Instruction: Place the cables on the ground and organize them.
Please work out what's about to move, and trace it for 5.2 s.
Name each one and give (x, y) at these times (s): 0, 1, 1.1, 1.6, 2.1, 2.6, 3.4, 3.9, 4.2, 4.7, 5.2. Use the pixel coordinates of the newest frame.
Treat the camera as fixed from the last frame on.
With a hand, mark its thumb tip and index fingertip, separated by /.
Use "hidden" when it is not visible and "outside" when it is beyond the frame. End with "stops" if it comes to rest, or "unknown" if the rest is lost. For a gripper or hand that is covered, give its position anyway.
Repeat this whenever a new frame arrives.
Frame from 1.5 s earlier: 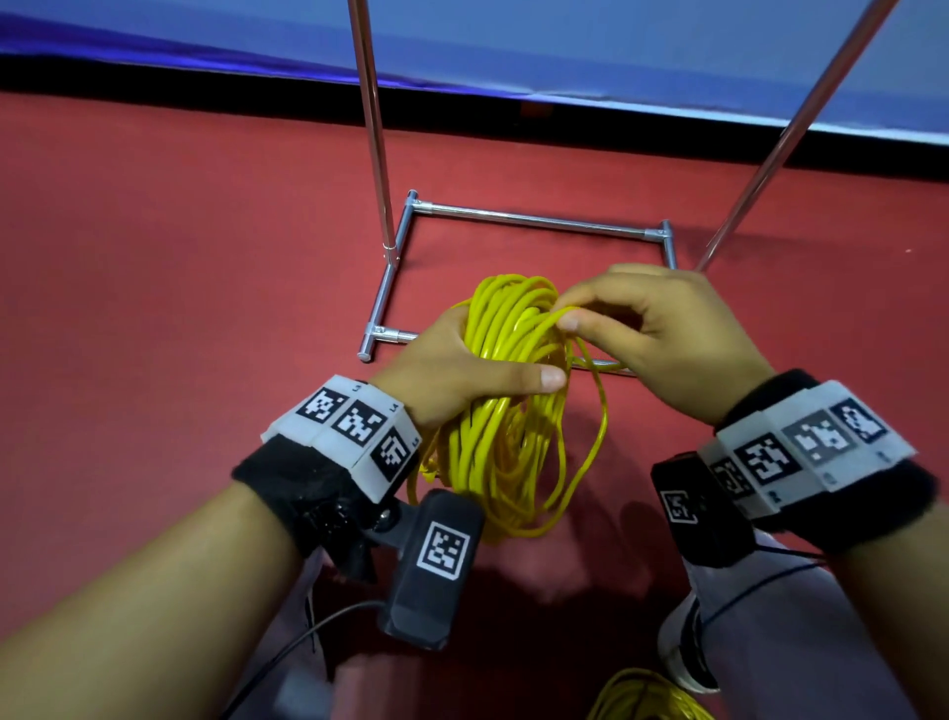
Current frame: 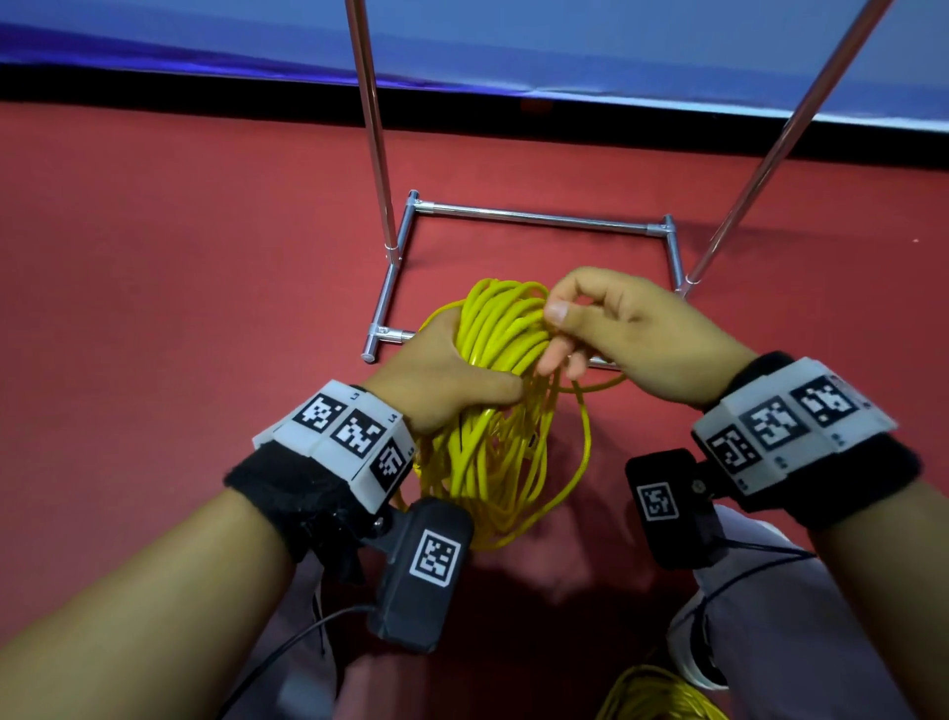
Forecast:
coiled yellow cable: (501, 404) (482, 368) (473, 368) (440, 324) (459, 343) (528, 385) (495, 340) (531, 355) (539, 390) (543, 422) (556, 417)
left hand: (531, 399)/(525, 337) (475, 331)/(471, 317) (464, 331)/(460, 322) (417, 270)/(413, 280) (521, 299)/(468, 277) (567, 364)/(543, 319) (505, 325)/(487, 270) (535, 348)/(535, 266) (539, 412)/(562, 309) (502, 443)/(574, 355) (484, 450)/(552, 360)
right hand: (540, 307)/(545, 326) (571, 384)/(549, 378) (568, 366)/(552, 373) (598, 431)/(598, 447) (572, 400)/(550, 403) (614, 346)/(593, 326) (616, 379)/(650, 395) (600, 390)/(606, 379) (589, 397)/(615, 237) (611, 411)/(582, 278) (620, 394)/(606, 335)

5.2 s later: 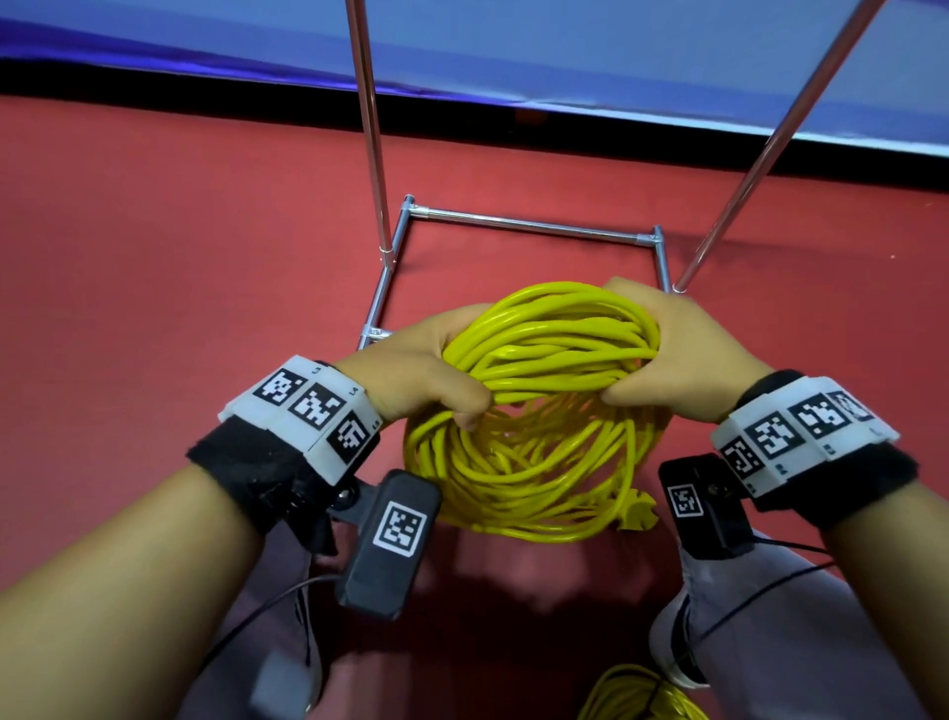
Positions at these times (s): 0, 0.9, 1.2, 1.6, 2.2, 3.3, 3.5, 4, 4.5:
coiled yellow cable: (541, 411) (537, 437) (537, 419) (498, 347) (482, 290) (587, 81) (625, 63) outside (657, 5)
left hand: (472, 440)/(538, 357) (526, 438)/(530, 342) (521, 404)/(514, 311) (449, 341)/(427, 261) (412, 292)/(378, 219) (432, 74)/outside (466, 45)/outside outside (461, 27)/(432, 4)
right hand: (602, 390)/(590, 335) (541, 408)/(530, 341) (532, 404)/(514, 308) (626, 391)/(611, 284) (613, 337)/(606, 319) (712, 124)/outside (742, 117)/outside (730, 71)/outside outside

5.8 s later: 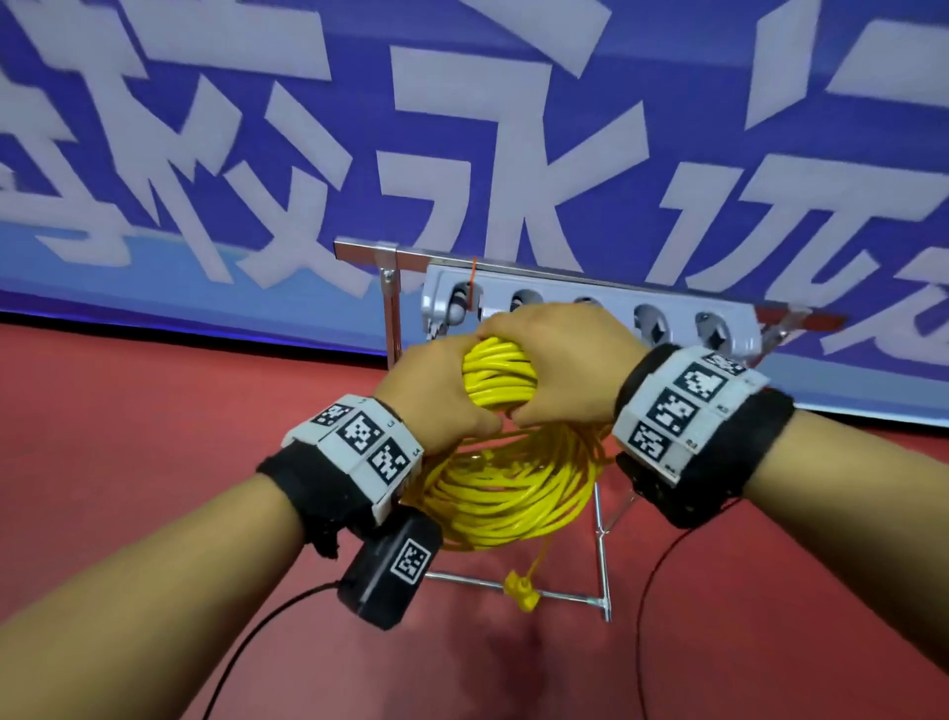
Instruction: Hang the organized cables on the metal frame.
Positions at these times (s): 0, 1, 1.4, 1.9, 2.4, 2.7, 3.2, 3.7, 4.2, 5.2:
coiled yellow cable: (512, 442) (408, 335) (408, 283) (414, 237) (441, 258) (429, 258) (441, 268) (451, 276) (442, 279) (436, 301)
left hand: (500, 420)/(501, 373) (392, 325)/(396, 293) (384, 259)/(393, 246) (372, 209)/(378, 204) (383, 247)/(383, 240) (381, 266)/(382, 251) (375, 278)/(394, 262) (387, 306)/(392, 292) (377, 330)/(388, 327) (378, 312)/(386, 317)
right hand: (500, 413)/(471, 337) (476, 357)/(545, 253) (497, 458)/(483, 428) (521, 463)/(504, 451) (533, 335)/(490, 321) (479, 289)/(461, 297) (491, 301)/(483, 305) (490, 303)/(498, 300) (477, 291)/(497, 266) (484, 315)/(492, 309)

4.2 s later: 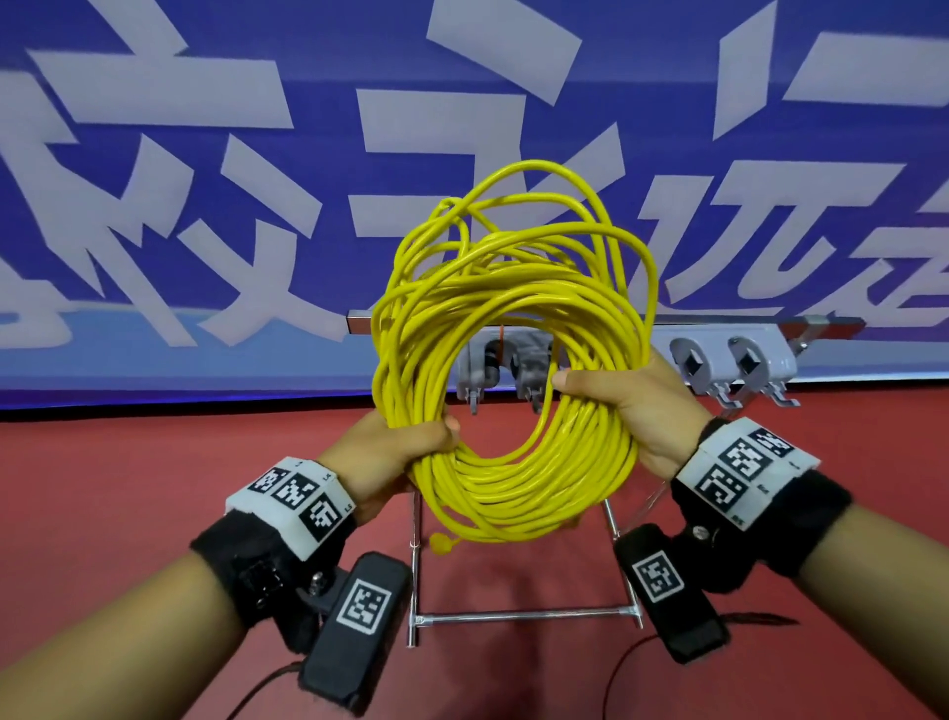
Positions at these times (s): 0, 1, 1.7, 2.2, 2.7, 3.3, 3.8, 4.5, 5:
coiled yellow cable: (513, 368) (506, 390) (485, 384) (508, 377) (523, 352) (505, 372) (508, 371) (516, 385) (514, 431)
left hand: (465, 445)/(459, 428) (452, 417)/(452, 415) (426, 401)/(423, 367) (457, 383)/(444, 352) (465, 390)/(456, 366) (453, 441)/(462, 411) (459, 406)/(452, 391) (477, 398)/(469, 371) (521, 409)/(509, 388)
right hand: (551, 375)/(561, 341) (555, 395)/(568, 391) (521, 408)/(520, 408) (548, 425)/(530, 426) (559, 379)/(560, 378) (554, 372)/(558, 352) (555, 391)/(550, 394) (599, 420)/(656, 344) (507, 412)/(487, 293)

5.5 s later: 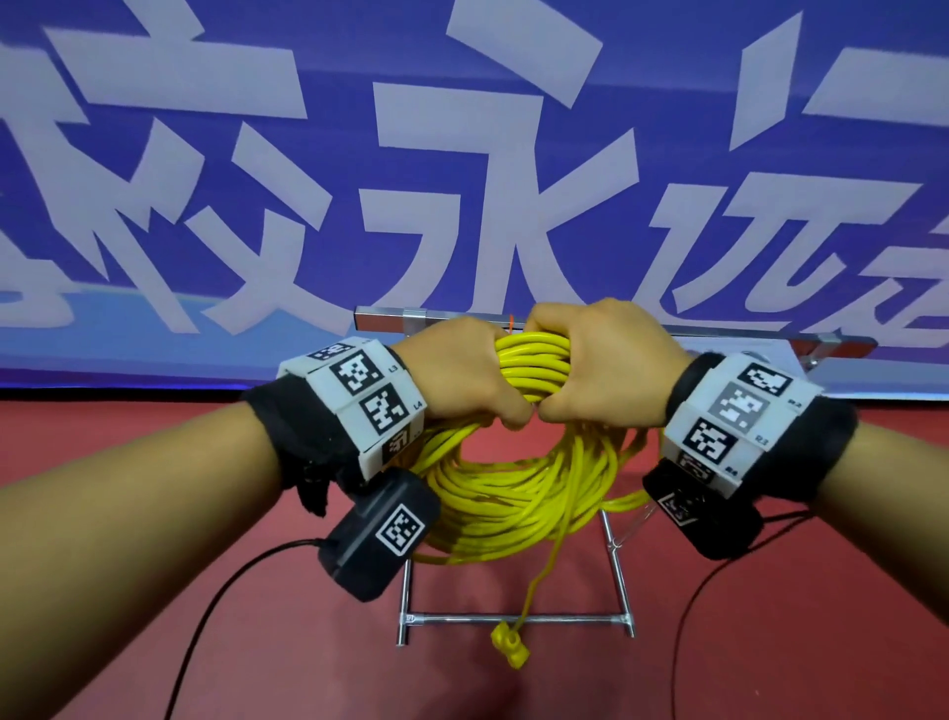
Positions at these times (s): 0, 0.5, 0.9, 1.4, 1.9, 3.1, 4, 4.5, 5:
coiled yellow cable: (519, 448) (528, 447) (532, 419) (550, 391) (607, 392) (578, 485) (563, 474) (550, 483) (552, 482)
left hand: (528, 419)/(519, 389) (523, 425)/(524, 374) (389, 358)/(393, 407) (486, 613)/(489, 531) (440, 582)/(440, 587) (550, 416)/(501, 345) (531, 432)/(512, 376) (550, 413)/(529, 371) (536, 434)/(527, 376)
right hand: (530, 409)/(526, 352) (546, 403)/(548, 356) (556, 374)/(572, 333) (582, 343)/(615, 327) (659, 352)/(692, 338) (591, 428)/(612, 408) (598, 423)/(599, 380) (529, 497)/(534, 290) (553, 453)/(534, 388)

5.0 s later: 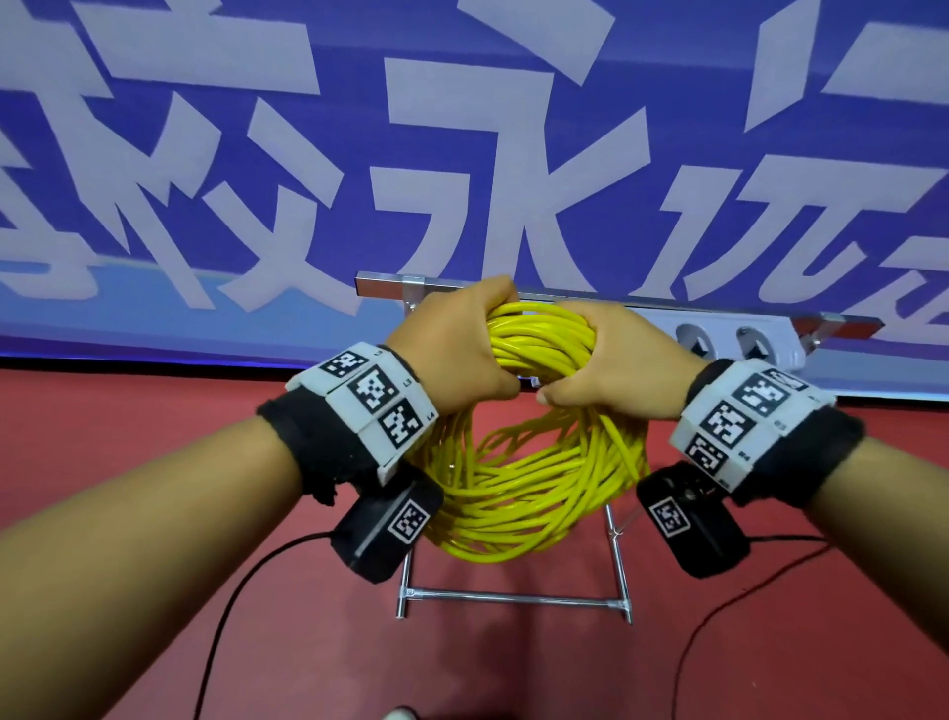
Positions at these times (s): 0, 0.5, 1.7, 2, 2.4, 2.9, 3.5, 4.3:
coiled yellow cable: (531, 430) (533, 421) (502, 384) (501, 394) (503, 390) (502, 393) (496, 387) (494, 389)
left hand: (518, 384)/(510, 327) (509, 428)/(496, 335) (477, 372)/(466, 332) (474, 382)/(452, 337) (474, 389)/(450, 343) (482, 396)/(453, 343) (456, 338)/(456, 339) (469, 354)/(471, 336)
right hand: (532, 401)/(518, 341) (568, 379)/(558, 336) (532, 365)/(545, 330) (522, 381)/(543, 338) (522, 396)/(554, 347) (536, 416)/(549, 343) (561, 334)/(556, 338) (534, 383)/(537, 337)

